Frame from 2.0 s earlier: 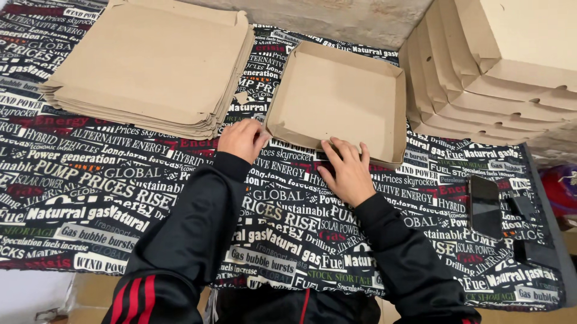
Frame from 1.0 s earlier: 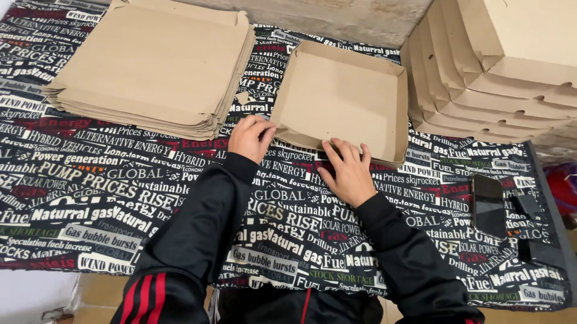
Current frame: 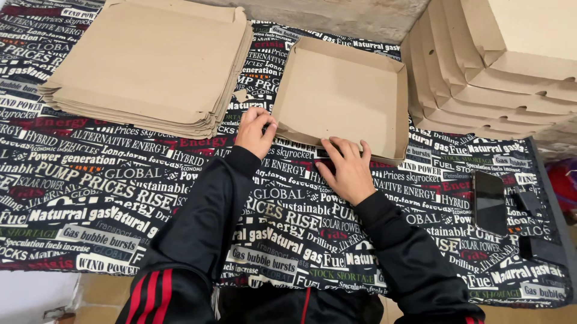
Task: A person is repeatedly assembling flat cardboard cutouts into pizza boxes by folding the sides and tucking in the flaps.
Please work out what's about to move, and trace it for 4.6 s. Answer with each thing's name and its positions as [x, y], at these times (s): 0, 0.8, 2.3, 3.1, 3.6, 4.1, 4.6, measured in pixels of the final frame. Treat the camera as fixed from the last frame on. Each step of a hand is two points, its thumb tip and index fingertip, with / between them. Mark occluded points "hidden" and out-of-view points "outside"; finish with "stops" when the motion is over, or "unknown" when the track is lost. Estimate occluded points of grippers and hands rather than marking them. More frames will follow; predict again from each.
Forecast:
left hand: [274, 125]/[274, 126] [283, 128]/[281, 127] [279, 131]/[276, 131] [280, 131]/[279, 130] [291, 138]/[278, 116] [289, 141]/[279, 115] [287, 141]/[275, 108]
right hand: [318, 166]/[321, 143] [318, 166]/[322, 143] [318, 168]/[320, 143] [317, 167]/[316, 144] [316, 164]/[313, 146] [297, 136]/[293, 128] [291, 128]/[291, 127]

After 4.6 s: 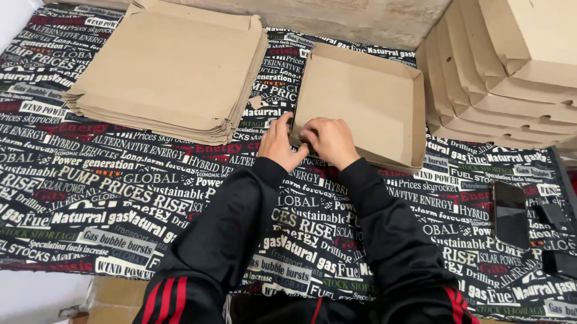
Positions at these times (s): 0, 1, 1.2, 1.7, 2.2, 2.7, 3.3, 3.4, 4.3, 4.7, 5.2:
folded cardboard pizza box: [360, 104] [402, 87] [409, 85] [409, 88] [371, 94] [362, 98] [356, 102] [355, 103] [322, 102] [337, 128] [537, 23]
left hand: [303, 148]/[291, 115] [306, 144]/[299, 138] [306, 144]/[299, 139] [305, 139]/[297, 140] [299, 134]/[288, 128] [296, 133]/[287, 120] [282, 125]/[278, 128] [284, 126]/[278, 127] [246, 117]/[235, 111] [234, 118]/[231, 108] [244, 119]/[249, 111]
right hand: [307, 136]/[307, 135] [471, 82]/[458, 85] [481, 90]/[499, 84] [488, 93]/[508, 89] [427, 127]/[438, 118] [399, 141]/[412, 134] [387, 145]/[400, 138] [381, 147]/[392, 139] [405, 150]/[409, 119] [386, 141]/[399, 123] [436, 130]/[456, 123]

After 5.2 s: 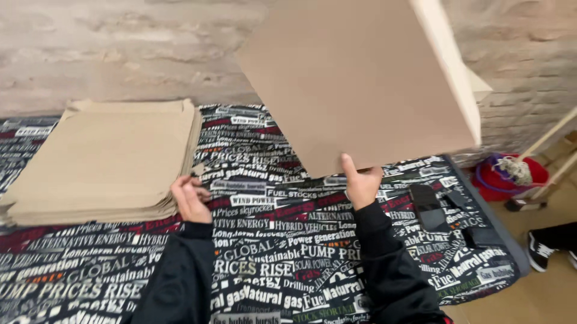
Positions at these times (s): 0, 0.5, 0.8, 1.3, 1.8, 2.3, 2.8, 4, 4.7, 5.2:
folded cardboard pizza box: [356, 81] [438, 66] [438, 69] [432, 56] [425, 53] [411, 64] stops
flat cardboard pizza box cutout: [104, 155] [104, 155] [104, 155] [104, 155] [104, 155] [104, 155] [104, 155] [104, 159] [117, 165] [214, 177]
left hand: [184, 186]/[188, 178] [190, 183]/[191, 178] [194, 181]/[195, 177] [200, 180]/[198, 178] [201, 180]/[201, 178] [212, 181]/[207, 179] [203, 188]/[198, 186] [158, 199]/[150, 198] [192, 187]/[190, 188] [293, 213]/[287, 212]
right hand: [342, 158]/[355, 150] [458, 94]/[444, 104] [451, 97]/[483, 111] [407, 88]/[435, 77] [401, 87]/[429, 75] [359, 121]/[382, 98] [272, 222]/[269, 208] [272, 227]/[267, 217] [271, 227]/[266, 214] [282, 215]/[285, 212]

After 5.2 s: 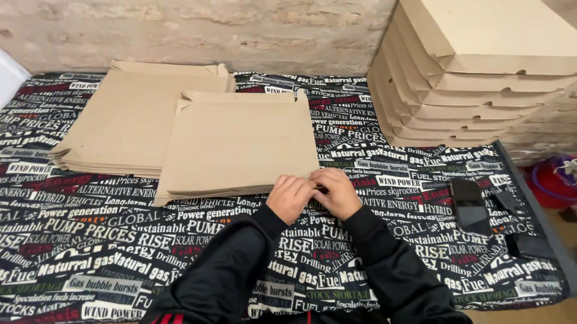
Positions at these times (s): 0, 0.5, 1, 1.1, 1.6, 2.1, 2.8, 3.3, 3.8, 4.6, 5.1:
flat cardboard pizza box cutout: [242, 144] [283, 130] [298, 132] [300, 131] [314, 127] [314, 127] [317, 125] [308, 140] [298, 141] [300, 129] [314, 124]
left hand: [318, 191]/[312, 189] [272, 177]/[267, 171] [285, 179]/[281, 177] [265, 168]/[263, 167] [251, 179]/[250, 174] [254, 170]/[255, 166] [269, 167]/[269, 165] [242, 158]/[246, 144] [253, 165]/[251, 160] [285, 185]/[286, 174] [256, 171]/[255, 165]
right hand: [307, 191]/[310, 188] [352, 170]/[358, 172] [325, 179]/[327, 175] [331, 178]/[332, 174] [332, 173]/[332, 170] [330, 171]/[331, 164] [324, 175]/[328, 164] [330, 187]/[330, 187] [357, 171]/[360, 157] [331, 182]/[336, 182] [338, 177]/[338, 170]

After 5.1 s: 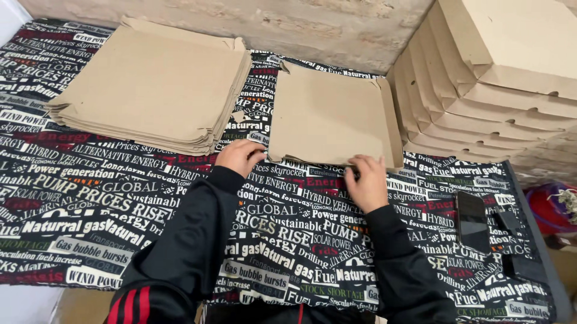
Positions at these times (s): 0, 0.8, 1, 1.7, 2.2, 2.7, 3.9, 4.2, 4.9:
left hand: [264, 156]/[263, 149] [270, 156]/[270, 153] [271, 154]/[269, 152] [271, 152]/[270, 152] [285, 147]/[285, 145] [280, 150]/[288, 147] [267, 155]/[267, 153] [266, 156]/[266, 154] [282, 154]/[280, 152]
right hand: [347, 173]/[347, 166] [315, 180]/[316, 161] [313, 174]/[318, 157] [305, 176]/[309, 161] [303, 178]/[308, 162] [303, 180]/[307, 163] [303, 180]/[301, 158] stops

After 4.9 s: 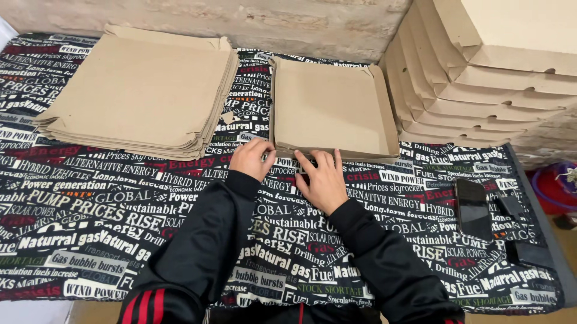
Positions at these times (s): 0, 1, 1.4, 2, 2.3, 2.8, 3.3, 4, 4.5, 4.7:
flat cardboard pizza box cutout: [331, 108] [331, 109] [320, 126] [302, 122] [300, 119] [300, 117] [295, 107] [306, 114] stops
left hand: [274, 154]/[272, 151] [273, 146]/[273, 143] [255, 142]/[261, 131] [259, 145]/[259, 144] [262, 146]/[261, 144] [265, 147]/[262, 145] [296, 172]/[302, 164] [242, 164]/[242, 157] stops
right hand: [297, 178]/[295, 155] [307, 164]/[307, 146] [312, 180]/[309, 181] [338, 168]/[337, 159] [344, 162]/[349, 145] [304, 184]/[319, 165] [351, 166]/[355, 154] [334, 161]/[329, 151] [303, 173]/[302, 163] [306, 174]/[306, 163]

